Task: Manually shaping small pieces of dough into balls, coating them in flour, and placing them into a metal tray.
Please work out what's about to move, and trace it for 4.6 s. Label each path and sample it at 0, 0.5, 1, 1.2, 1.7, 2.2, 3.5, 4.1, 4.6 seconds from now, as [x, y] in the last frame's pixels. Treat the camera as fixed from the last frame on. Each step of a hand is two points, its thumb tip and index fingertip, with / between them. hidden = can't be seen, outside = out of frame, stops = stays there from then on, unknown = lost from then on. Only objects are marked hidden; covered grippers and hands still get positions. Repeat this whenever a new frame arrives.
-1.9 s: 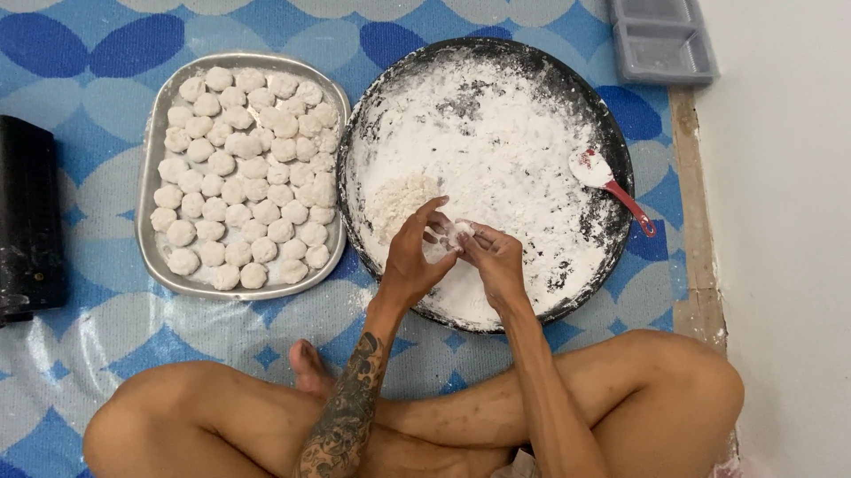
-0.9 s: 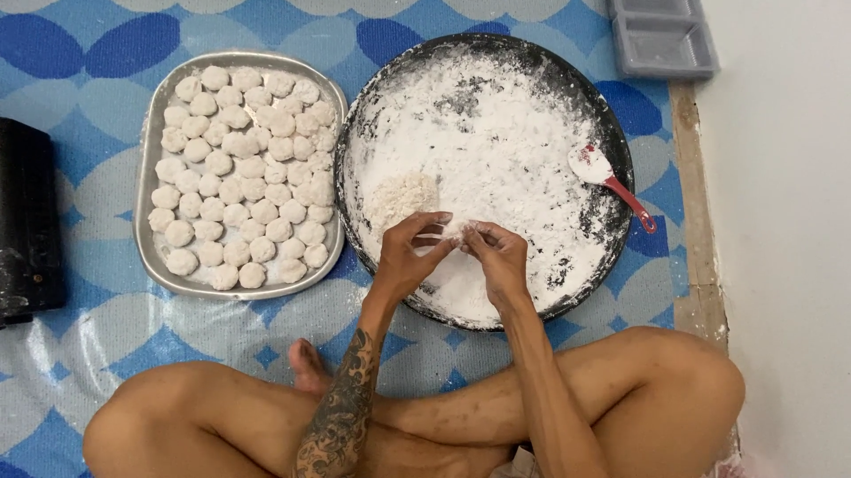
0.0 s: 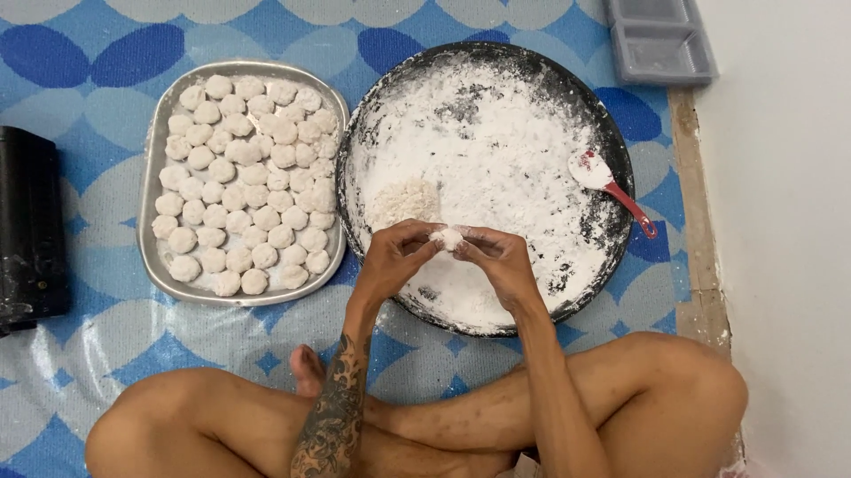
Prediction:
right hand: [458, 245]/[458, 232] [452, 244]/[457, 232] [452, 241]/[457, 231] [453, 240]/[461, 231] [449, 242]/[453, 225] [459, 238]/[467, 224] [444, 244]/[449, 234] [444, 249]/[447, 237] [444, 259]/[449, 243]

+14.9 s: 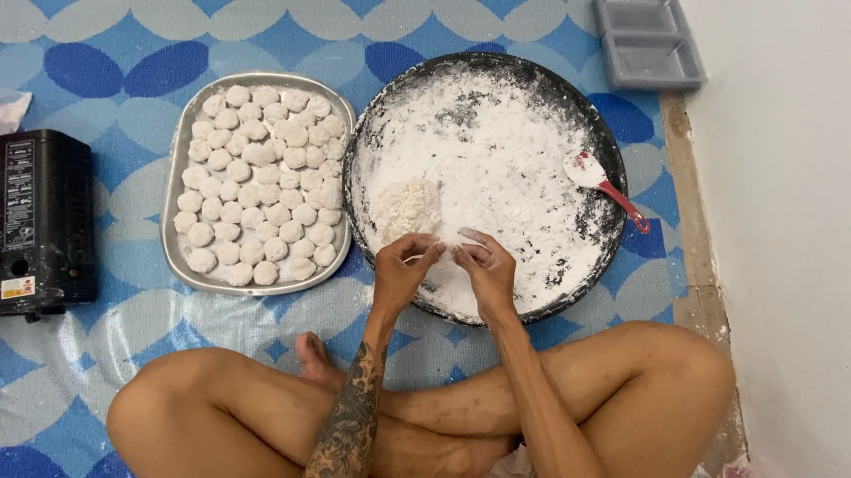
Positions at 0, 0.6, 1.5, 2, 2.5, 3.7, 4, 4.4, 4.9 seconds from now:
left hand: [440, 249]/[436, 244] [437, 247]/[432, 235] [433, 246]/[438, 235] [447, 253]/[440, 241] [436, 246]/[431, 243] [440, 245]/[438, 237] [440, 246]/[437, 236] [439, 247]/[435, 236] [431, 234]/[421, 214]

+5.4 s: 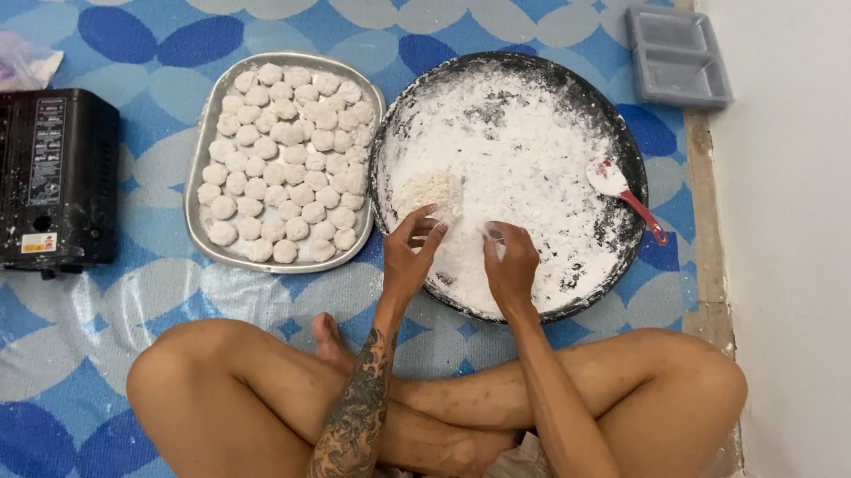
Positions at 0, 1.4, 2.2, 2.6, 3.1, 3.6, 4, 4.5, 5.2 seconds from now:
small floured dough ball: [491, 238] [470, 249] [462, 242] [463, 240] [464, 243] [463, 244] [465, 245] [497, 241] [470, 243]
left hand: [443, 227]/[434, 206] [468, 251]/[461, 241] [451, 233]/[448, 220] [451, 242]/[448, 230] [460, 247]/[458, 241] [456, 242]/[456, 238] [462, 246]/[460, 239] [442, 236]/[437, 220] [440, 235]/[438, 218]
right hand: [487, 237]/[489, 226] [460, 256]/[471, 237] [463, 256]/[471, 246] [457, 261]/[472, 230] [469, 244]/[469, 235] [456, 257]/[468, 233] [466, 249]/[468, 242] [487, 245]/[496, 238] [459, 247]/[469, 241]

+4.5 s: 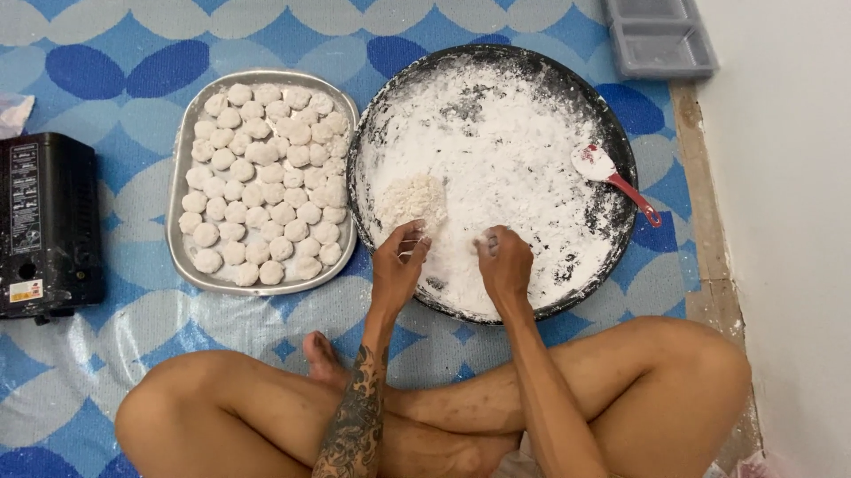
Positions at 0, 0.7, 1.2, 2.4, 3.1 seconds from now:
small floured dough ball: [485, 240] [458, 244] [475, 237] [459, 249] [452, 247]
left hand: [426, 241]/[421, 224] [424, 240]/[421, 223] [422, 240]/[419, 224] [426, 242]/[424, 227] [445, 251]/[441, 234]
right hand: [476, 245]/[484, 237] [447, 249]/[456, 242] [463, 233]/[469, 230] [452, 254]/[460, 241] [454, 249]/[457, 239]

